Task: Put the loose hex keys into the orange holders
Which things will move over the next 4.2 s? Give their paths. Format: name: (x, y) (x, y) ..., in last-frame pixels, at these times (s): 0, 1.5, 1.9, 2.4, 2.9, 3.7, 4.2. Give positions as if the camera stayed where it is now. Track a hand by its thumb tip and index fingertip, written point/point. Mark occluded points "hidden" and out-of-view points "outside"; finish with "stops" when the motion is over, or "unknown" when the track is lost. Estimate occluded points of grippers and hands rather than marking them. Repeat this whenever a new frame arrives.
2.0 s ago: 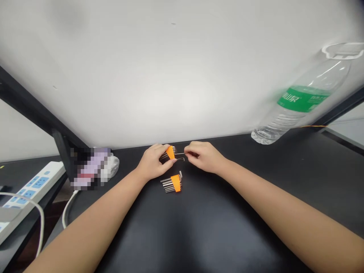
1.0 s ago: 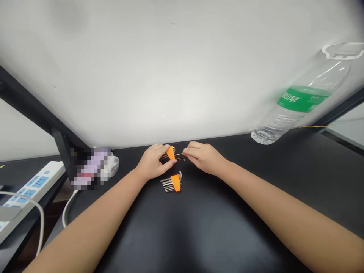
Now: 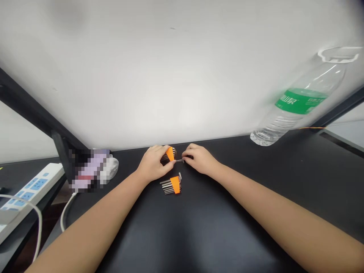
thin silver hex key: hidden hidden hidden (181, 165) (180, 161) (177, 159) (178, 162)
right hand: (186, 158)/(182, 158) (185, 160)/(183, 165) (182, 159)/(180, 162) (189, 165)/(188, 166) (189, 166)/(189, 168) (189, 161)/(188, 165) (179, 161)/(180, 164)

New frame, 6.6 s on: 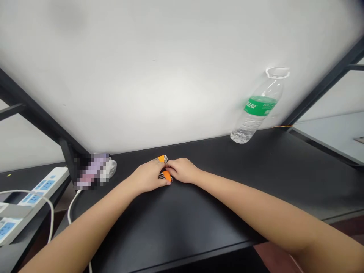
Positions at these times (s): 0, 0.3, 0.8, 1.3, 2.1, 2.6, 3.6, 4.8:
left hand: (169, 182)/(168, 170) (169, 182)/(170, 174) (168, 183)/(170, 174) (168, 183)/(170, 175) (167, 183)/(169, 176) stops
right hand: (170, 169)/(167, 170) (170, 169)/(171, 173) (173, 167)/(173, 171) (177, 178)/(181, 177) (177, 182)/(176, 183) (177, 182)/(176, 185) (177, 178)/(172, 175) (176, 176)/(173, 176)

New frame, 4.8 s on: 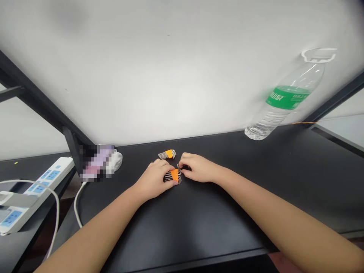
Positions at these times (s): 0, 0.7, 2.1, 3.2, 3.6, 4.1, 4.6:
bunch of large silver hex keys: hidden hidden (177, 170) (178, 172) (180, 176) (188, 168) (182, 167)
left hand: (177, 183)/(177, 173) (178, 182)/(177, 173) (176, 184)/(177, 174) (175, 187)/(173, 178) stops
right hand: (185, 171)/(181, 171) (184, 173)/(183, 175) (181, 174)/(179, 173) (184, 169)/(181, 171) (189, 177)/(190, 179) (201, 168)/(194, 162) (186, 171)/(185, 168)

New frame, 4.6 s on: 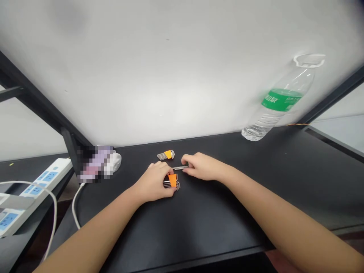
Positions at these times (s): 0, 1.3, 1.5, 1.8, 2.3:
orange holder with hex keys: (173, 180) (171, 173) stops
bunch of small silver hex keys: (177, 185) (175, 178) (176, 176) (178, 175) (180, 173)
left hand: (175, 189)/(173, 180) (171, 173)/(171, 170) (172, 171)/(170, 167) (174, 171)/(170, 168) (169, 171)/(167, 168)
right hand: (186, 171)/(184, 168) (184, 173)/(182, 171) (172, 181)/(178, 184) (174, 181)/(178, 185) (185, 174)/(192, 182)

